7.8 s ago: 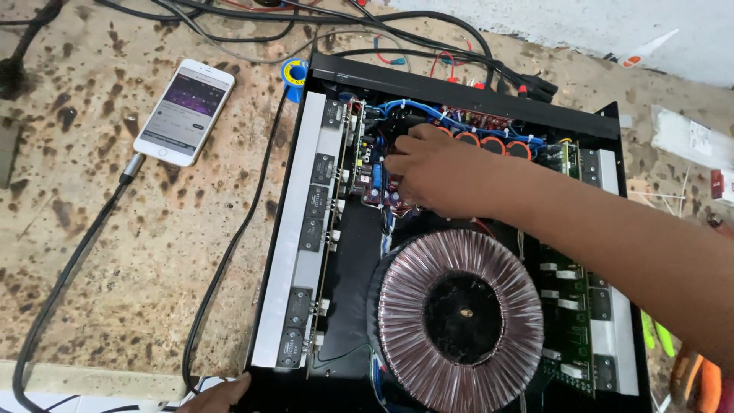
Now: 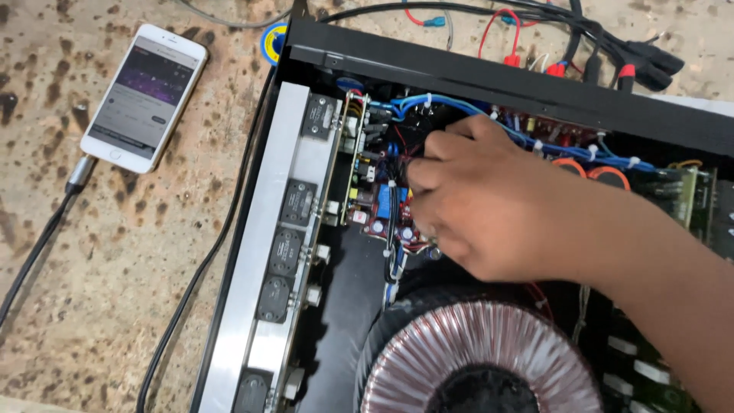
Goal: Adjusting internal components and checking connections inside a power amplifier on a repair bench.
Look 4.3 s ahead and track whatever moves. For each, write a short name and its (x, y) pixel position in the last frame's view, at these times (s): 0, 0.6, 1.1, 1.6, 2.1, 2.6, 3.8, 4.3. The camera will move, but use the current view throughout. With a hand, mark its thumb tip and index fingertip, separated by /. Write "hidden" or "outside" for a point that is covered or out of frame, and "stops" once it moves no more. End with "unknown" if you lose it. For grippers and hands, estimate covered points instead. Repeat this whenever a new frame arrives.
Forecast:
right hand: (444, 229)/(464, 246) (430, 183)/(436, 217) (445, 168)/(423, 192) (443, 168)/(432, 194) (437, 176)/(467, 207) (433, 184)/(470, 208) (429, 183)/(435, 207) (429, 186)/(424, 199)

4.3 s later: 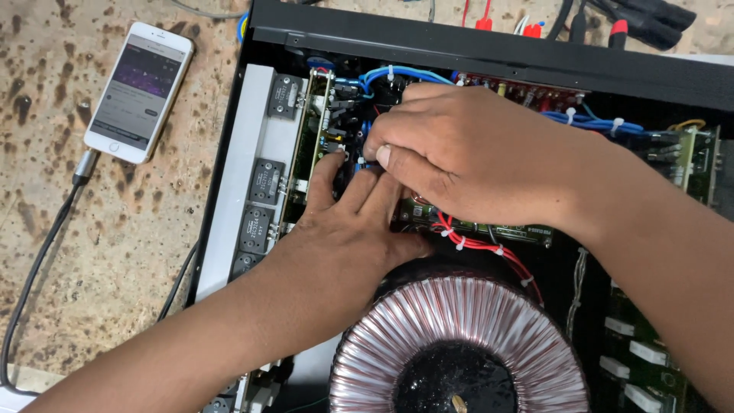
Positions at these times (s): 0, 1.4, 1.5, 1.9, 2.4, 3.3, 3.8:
left hand: (373, 260)/(435, 253) (401, 255)/(437, 232) (404, 255)/(441, 234) (406, 255)/(446, 234) (405, 255)/(430, 238) (403, 251)/(441, 236) (393, 224)/(389, 226)
right hand: (385, 152)/(387, 169) (381, 143)/(391, 156) (381, 145)/(391, 159) (379, 147)/(393, 161) (378, 148)/(378, 152) (381, 148)/(391, 159) (389, 139)/(375, 133)

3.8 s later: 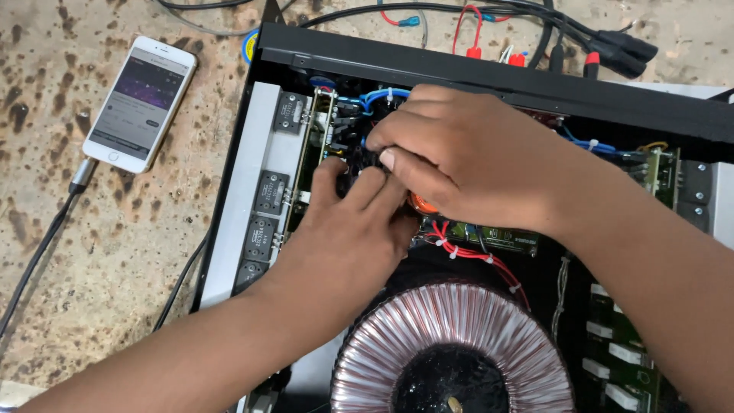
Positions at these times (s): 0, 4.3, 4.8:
left hand: (395, 234)/(390, 236) (387, 230)/(385, 240) (397, 249)/(418, 238)

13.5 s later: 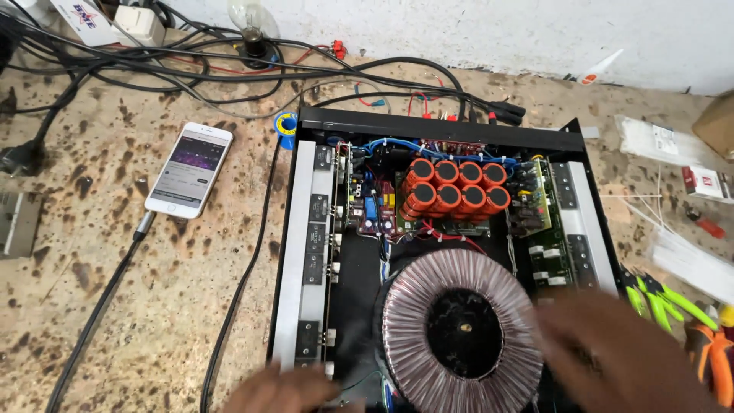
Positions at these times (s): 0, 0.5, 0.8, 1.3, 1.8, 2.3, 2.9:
right hand: (533, 331)/(540, 326) (395, 171)/(381, 170) (394, 162)/(384, 168) (428, 117)/(408, 145) (445, 95)/(404, 98) (446, 91)/(406, 98) (442, 90)/(401, 99)

